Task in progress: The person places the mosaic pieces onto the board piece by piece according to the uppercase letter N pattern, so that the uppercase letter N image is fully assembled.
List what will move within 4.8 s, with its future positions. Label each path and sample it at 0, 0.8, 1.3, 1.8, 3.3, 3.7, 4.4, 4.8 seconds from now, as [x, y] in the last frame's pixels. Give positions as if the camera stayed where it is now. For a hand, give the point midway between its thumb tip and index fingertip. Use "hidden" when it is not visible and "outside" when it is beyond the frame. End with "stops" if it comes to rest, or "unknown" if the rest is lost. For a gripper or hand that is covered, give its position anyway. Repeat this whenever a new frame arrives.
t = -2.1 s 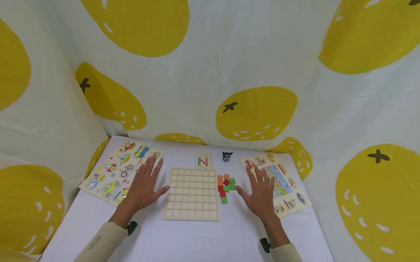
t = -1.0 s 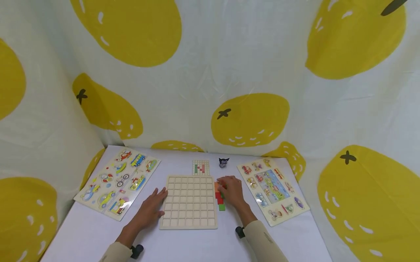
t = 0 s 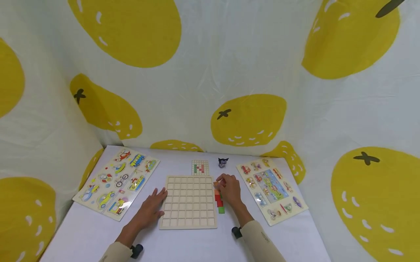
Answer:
orange square tile: [217, 185] [195, 191] stops
orange square tile: [223, 183] [223, 183] [223, 183] [223, 183] [211, 188] [199, 196] [196, 198] [196, 199]
right hand: [220, 183] [200, 190] [205, 191] [227, 182] [215, 188] [203, 197] stops

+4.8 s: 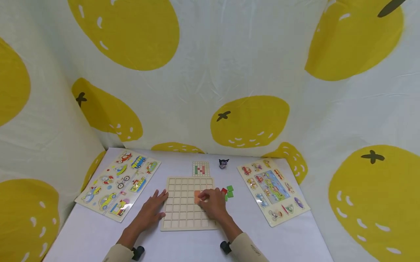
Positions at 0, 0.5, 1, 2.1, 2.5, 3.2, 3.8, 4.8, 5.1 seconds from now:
orange square tile: [218, 193] [218, 193] [218, 193] [214, 197] [203, 205] [198, 206] stops
right hand: [203, 200] [220, 190] [221, 191] [217, 196] [206, 204] [200, 205] [206, 203] [228, 189] [227, 190]

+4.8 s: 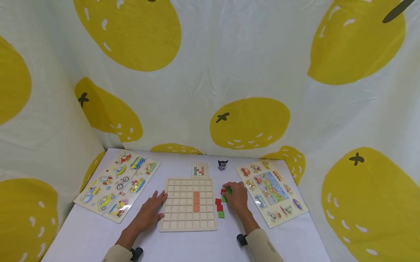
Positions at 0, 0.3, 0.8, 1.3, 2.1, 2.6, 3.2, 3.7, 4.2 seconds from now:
red square tile: [223, 191] [224, 191] [225, 192] [214, 200] [197, 215] stops
right hand: [227, 190] [226, 191] [226, 193] [218, 200] [201, 213] [199, 215] [220, 199] [221, 202] [223, 202]

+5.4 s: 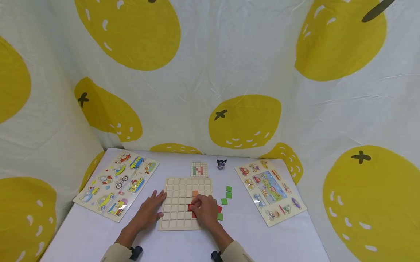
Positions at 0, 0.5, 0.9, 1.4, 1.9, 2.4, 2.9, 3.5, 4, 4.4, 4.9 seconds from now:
red square tile: [219, 209] [219, 209] [219, 209] [218, 209] [219, 208] [220, 205] [201, 204] [184, 201] stops
right hand: [195, 206] [192, 206] [210, 204] [223, 210] [222, 208] [223, 205] [206, 204] [188, 199] [186, 199] [189, 198] [216, 207]

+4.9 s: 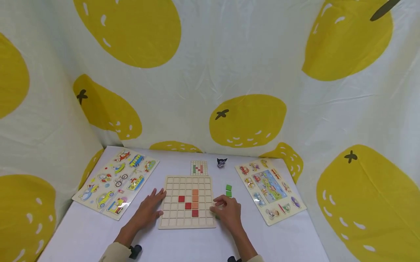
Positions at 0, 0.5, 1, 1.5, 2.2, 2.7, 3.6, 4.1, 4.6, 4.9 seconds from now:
green square tile: [219, 215] [219, 215] [219, 213] [208, 206] [184, 195] [175, 192] stops
right hand: [216, 206] [224, 216] [223, 214] [213, 205] [188, 195] [181, 191] [191, 189] [219, 191] [228, 200] [227, 200]

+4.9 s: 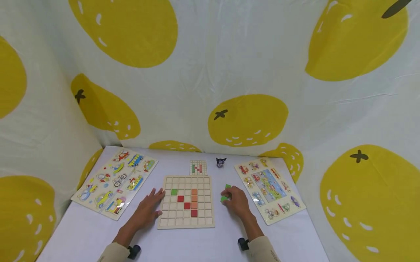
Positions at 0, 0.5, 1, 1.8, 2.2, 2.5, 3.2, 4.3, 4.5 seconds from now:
green square tile: [224, 198] [220, 197] [201, 198] [179, 200] [174, 200] stops
right hand: [227, 200] [222, 197] [206, 197] [183, 199] [179, 199] [177, 199] [179, 200] [232, 187] [231, 188]

